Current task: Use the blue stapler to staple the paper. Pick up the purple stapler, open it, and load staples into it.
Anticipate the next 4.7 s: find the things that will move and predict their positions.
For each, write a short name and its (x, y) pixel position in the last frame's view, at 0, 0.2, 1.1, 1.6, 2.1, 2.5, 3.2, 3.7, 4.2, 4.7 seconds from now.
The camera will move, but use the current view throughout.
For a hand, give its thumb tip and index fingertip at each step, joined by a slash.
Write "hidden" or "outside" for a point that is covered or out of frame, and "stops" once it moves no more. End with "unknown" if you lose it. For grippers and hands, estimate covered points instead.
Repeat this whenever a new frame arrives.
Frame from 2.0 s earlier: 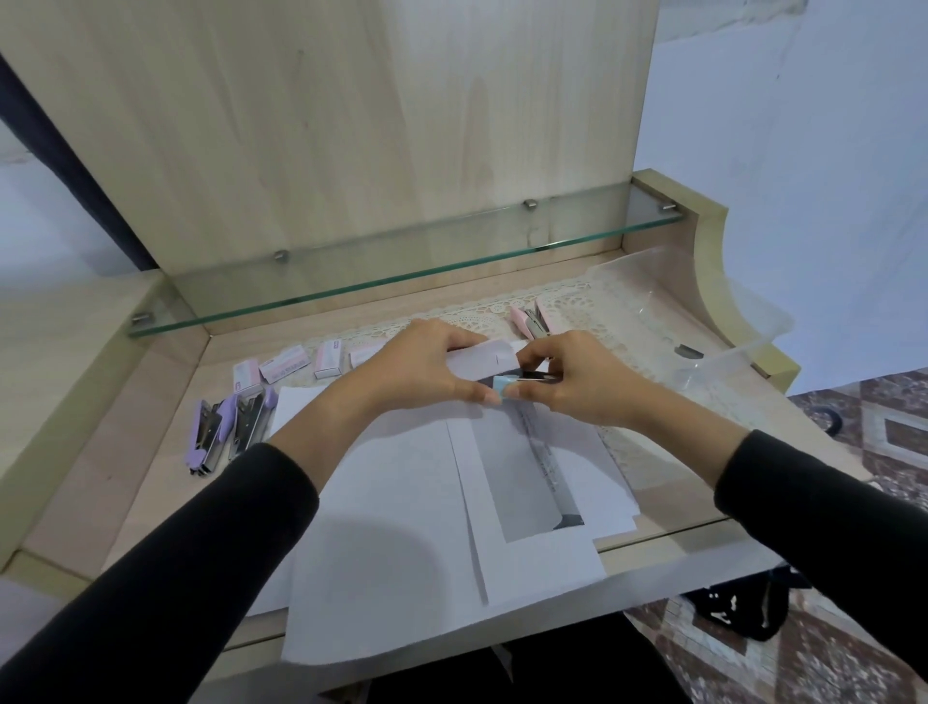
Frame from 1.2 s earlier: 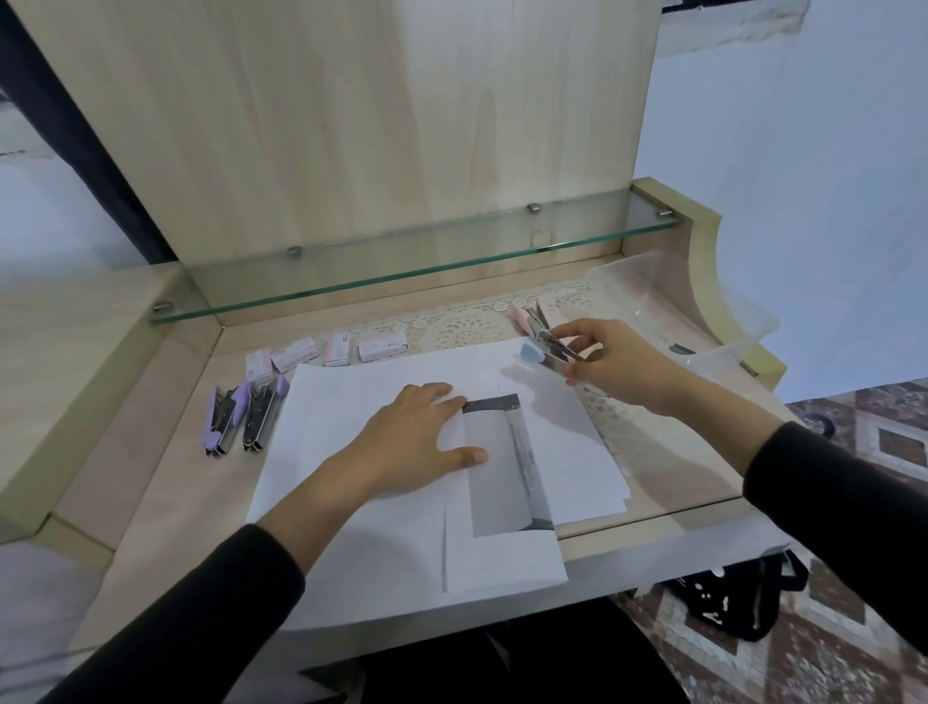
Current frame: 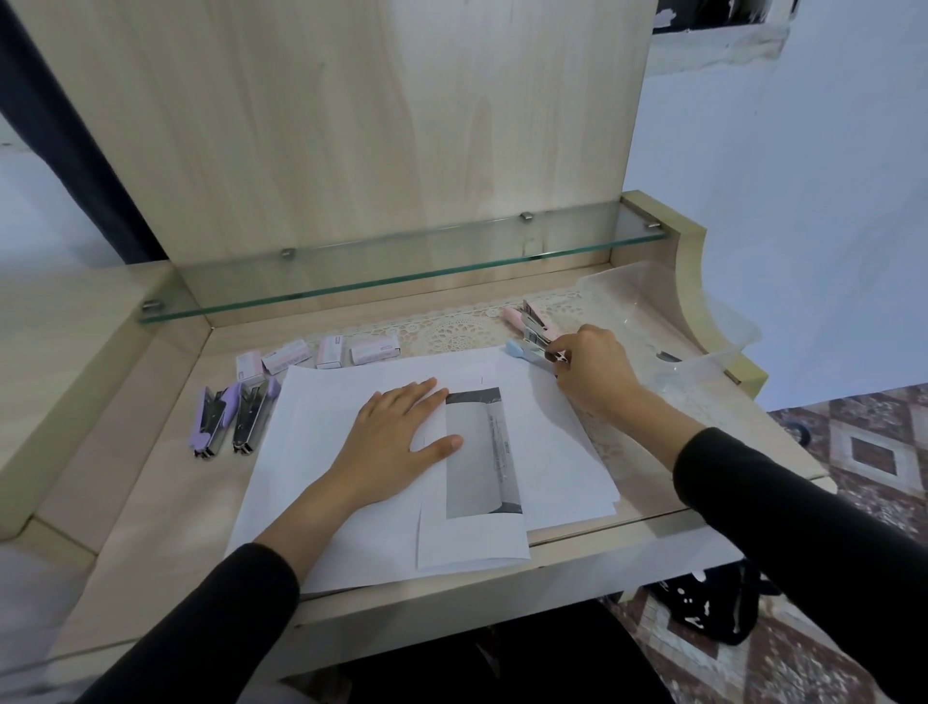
purple stapler: (254, 415) (254, 415) (254, 415) (254, 415) (254, 415) (256, 407) (363, 346) (462, 441) (485, 446) (458, 405)
left hand: (459, 436)/(447, 380) (461, 438)/(446, 382) (282, 397)/(294, 398) (229, 413)/(234, 422) (262, 409)/(215, 433) (266, 406)/(222, 424) (363, 369)/(354, 354) (447, 448)/(452, 437) (509, 454)/(498, 422) (470, 418)/(454, 396)
right hand: (566, 357)/(547, 347) (570, 352)/(556, 351) (449, 448)/(445, 399) (455, 442)/(447, 393) (457, 443)/(448, 396) (458, 447)/(453, 402) (462, 430)/(454, 386) (505, 406)/(483, 391) (500, 422)/(471, 425) (476, 388)/(465, 389)

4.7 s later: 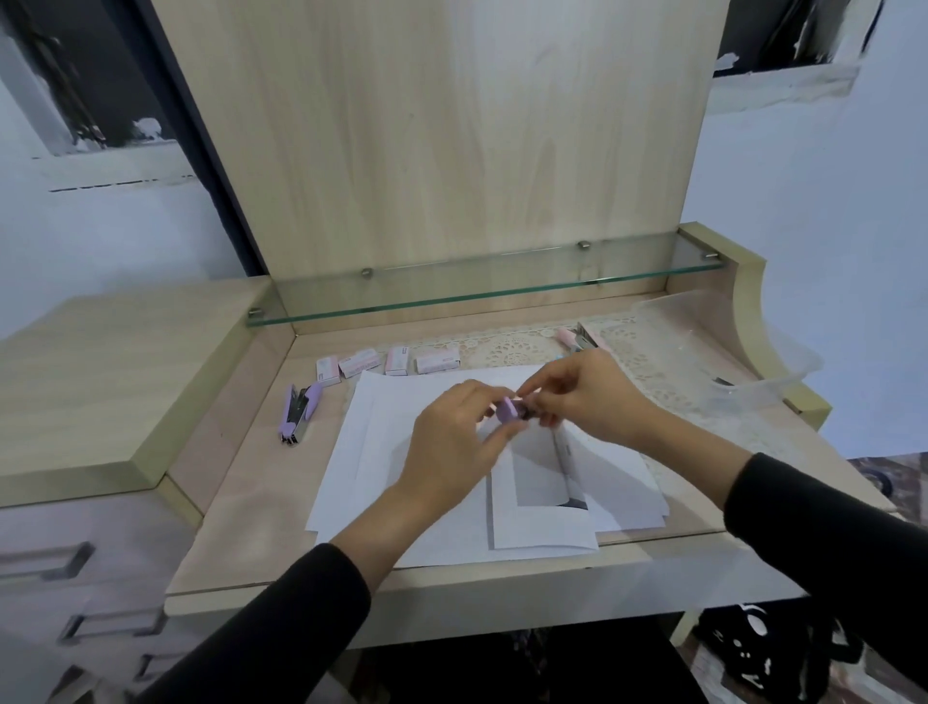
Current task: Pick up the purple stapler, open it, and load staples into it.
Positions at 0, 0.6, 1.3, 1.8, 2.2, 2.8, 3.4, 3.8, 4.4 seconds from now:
purple stapler: (515, 411) (507, 416) (509, 414) (499, 423) (500, 424) (504, 439) (514, 437) (528, 436) (532, 433)
left hand: (525, 423)/(512, 402) (507, 397)/(507, 384) (500, 395)/(506, 384) (467, 389)/(472, 380) (464, 384)/(468, 362) (452, 442)/(464, 425) (480, 435)/(479, 422) (533, 448)/(558, 427) (530, 445)/(541, 435)
right hand: (532, 397)/(521, 397) (515, 387)/(515, 392) (516, 392)/(515, 396) (549, 401)/(539, 402) (552, 420)/(554, 413) (582, 437)/(573, 429) (579, 438)/(570, 426) stops

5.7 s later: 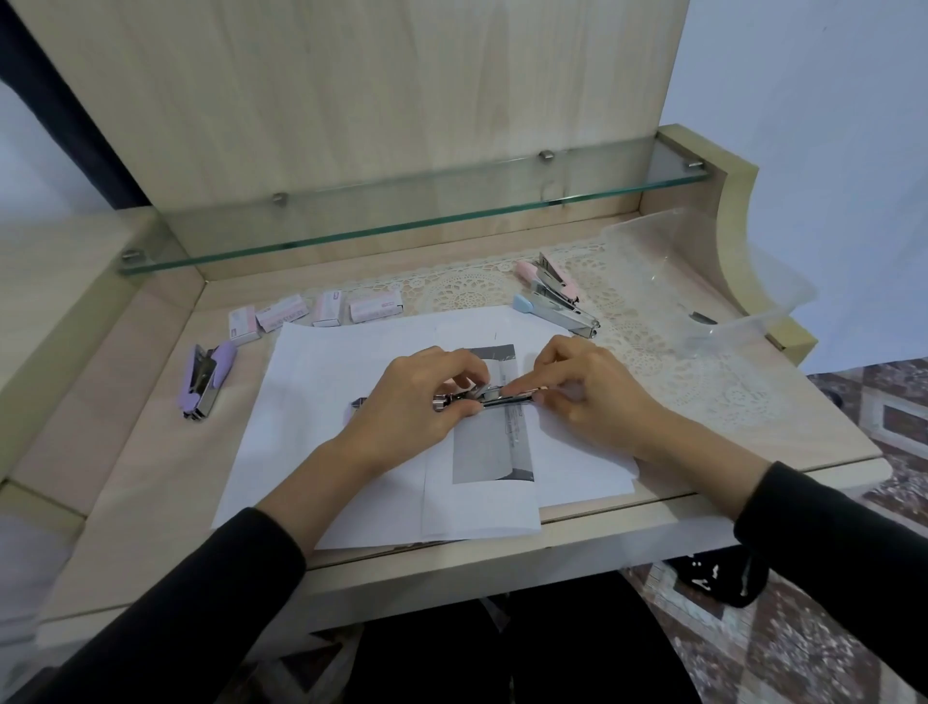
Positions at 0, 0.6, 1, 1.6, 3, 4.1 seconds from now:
purple stapler: (461, 399) (470, 399) (470, 399) (470, 360) (459, 363) (455, 375)
left hand: (478, 404)/(483, 379) (483, 399)/(471, 393) (456, 385)/(466, 379) (448, 385)/(452, 342) (479, 380)/(454, 347) (465, 391)/(446, 360)
right hand: (536, 390)/(499, 381) (516, 390)/(506, 385) (507, 395)/(495, 384) (526, 360)/(509, 353) (502, 369)/(471, 363) (517, 379)/(499, 380)

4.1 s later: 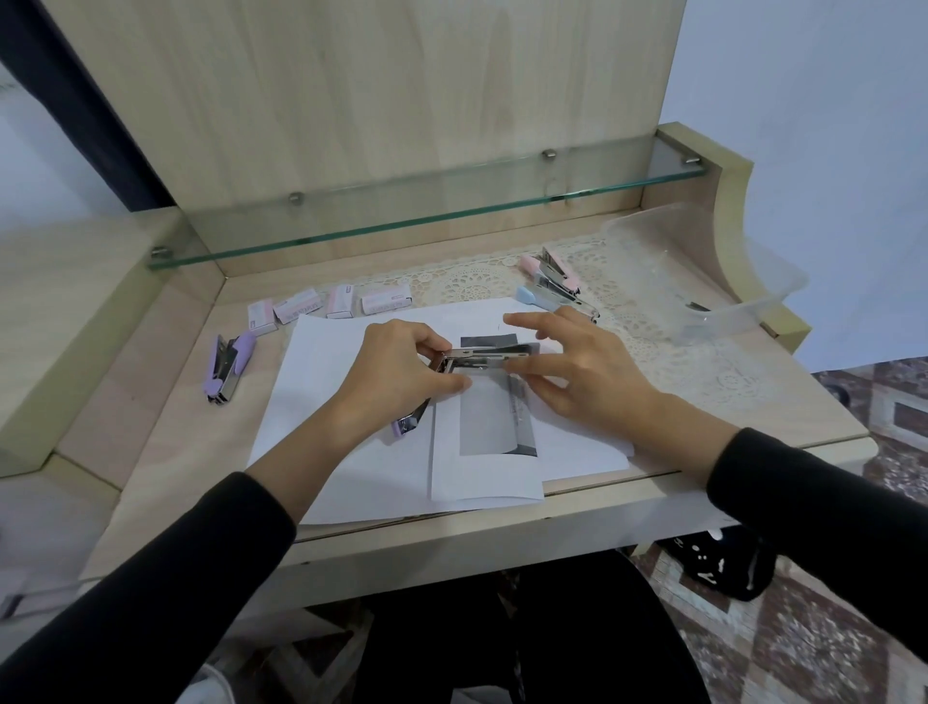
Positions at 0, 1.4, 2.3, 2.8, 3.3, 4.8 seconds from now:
purple stapler: (461, 360) (464, 330) (465, 339) (462, 352) (457, 354) (466, 370)
left hand: (470, 375)/(452, 347) (453, 335)/(447, 310) (461, 346)/(455, 327) (463, 363)/(453, 345) (467, 362)/(456, 344) (489, 420)/(474, 347)
right hand: (519, 363)/(502, 365) (497, 338)/(507, 315) (499, 347)/(507, 340) (525, 352)/(509, 355) (531, 352)/(482, 345) (524, 379)/(499, 373)

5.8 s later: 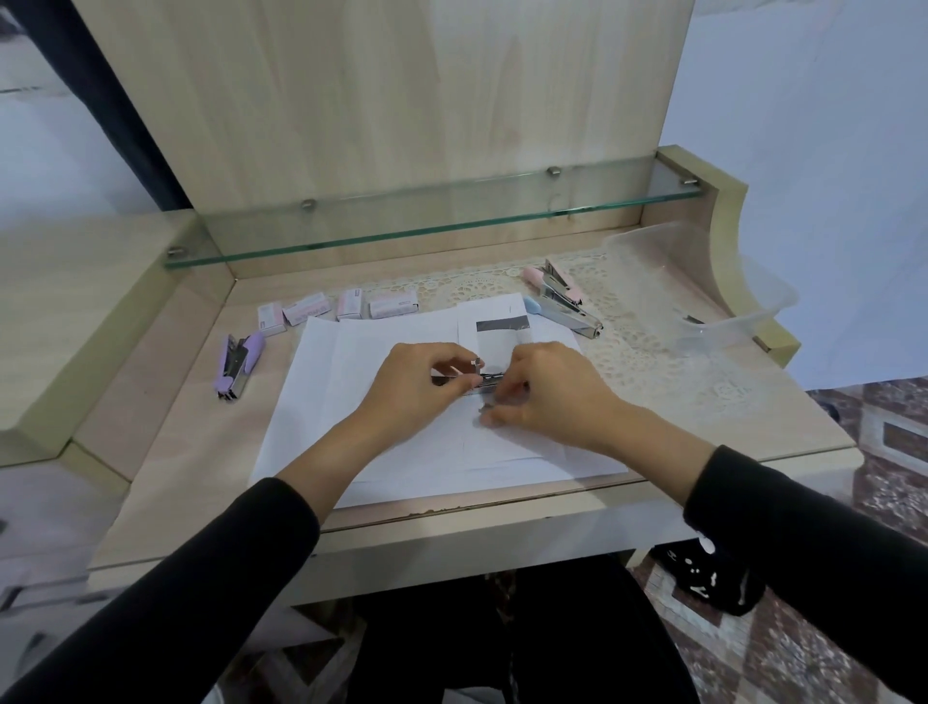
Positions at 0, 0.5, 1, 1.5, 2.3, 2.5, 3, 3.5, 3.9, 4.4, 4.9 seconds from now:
purple stapler: (471, 380) (474, 380) (482, 378) (490, 390) (484, 395) (485, 394) (486, 391) (488, 393) (474, 396) stops
folded paper with gray print: (502, 363) (511, 383) stops
small pink staple box: (393, 303) (393, 303) (393, 303) (393, 303) (393, 303) (393, 303) (393, 303) (393, 303) (393, 303) (398, 296) (421, 329)
short strip of staples: hidden hidden (679, 271) (674, 346) stops
left hand: (478, 379)/(481, 367) (488, 380)/(481, 370) (477, 383)/(472, 370) (484, 392)/(481, 383) (486, 394)/(478, 395) (486, 395)/(478, 395) (488, 394)/(472, 397) (494, 384)/(485, 374) (381, 286)/(392, 282) (391, 304)/(399, 281) (427, 340)/(435, 313)
right hand: (475, 409)/(488, 397) (509, 374)/(508, 376) (688, 269)/(692, 271) (657, 262)/(650, 269) (517, 366)/(511, 374) (523, 357)/(516, 365) (689, 257)/(673, 261) (665, 245)/(655, 253) (488, 274)/(486, 279) (436, 290)/(433, 288) (441, 331)/(442, 302)

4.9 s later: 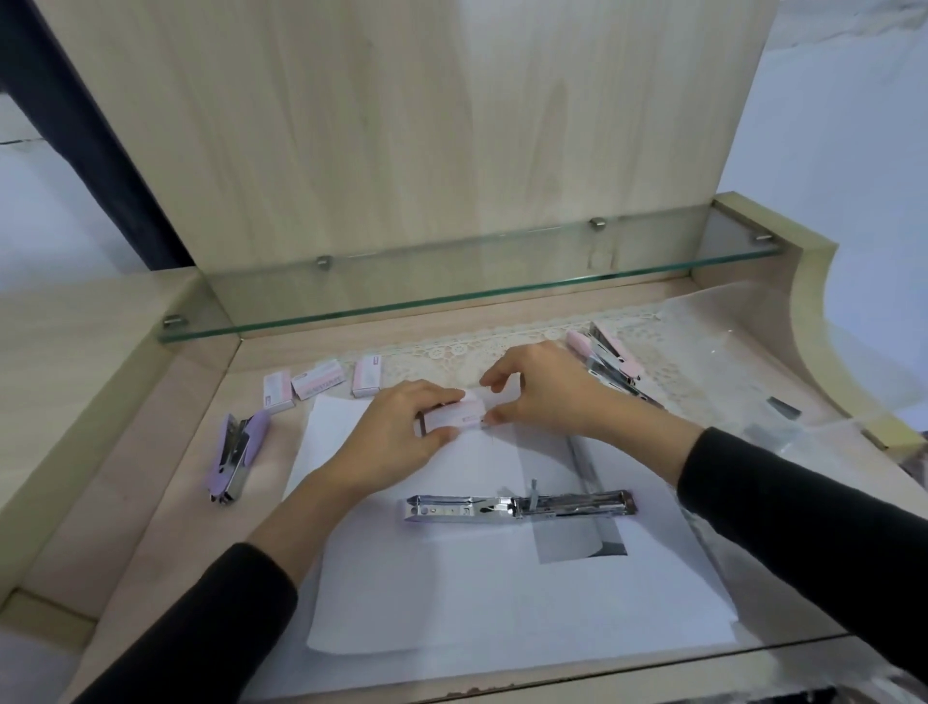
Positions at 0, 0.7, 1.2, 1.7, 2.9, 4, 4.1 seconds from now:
right hand: (476, 415)/(476, 377) (489, 420)/(488, 398) (494, 405)/(488, 394) (478, 404)/(503, 403) (477, 410)/(463, 407) (472, 391)/(482, 388) (482, 381)/(489, 381)

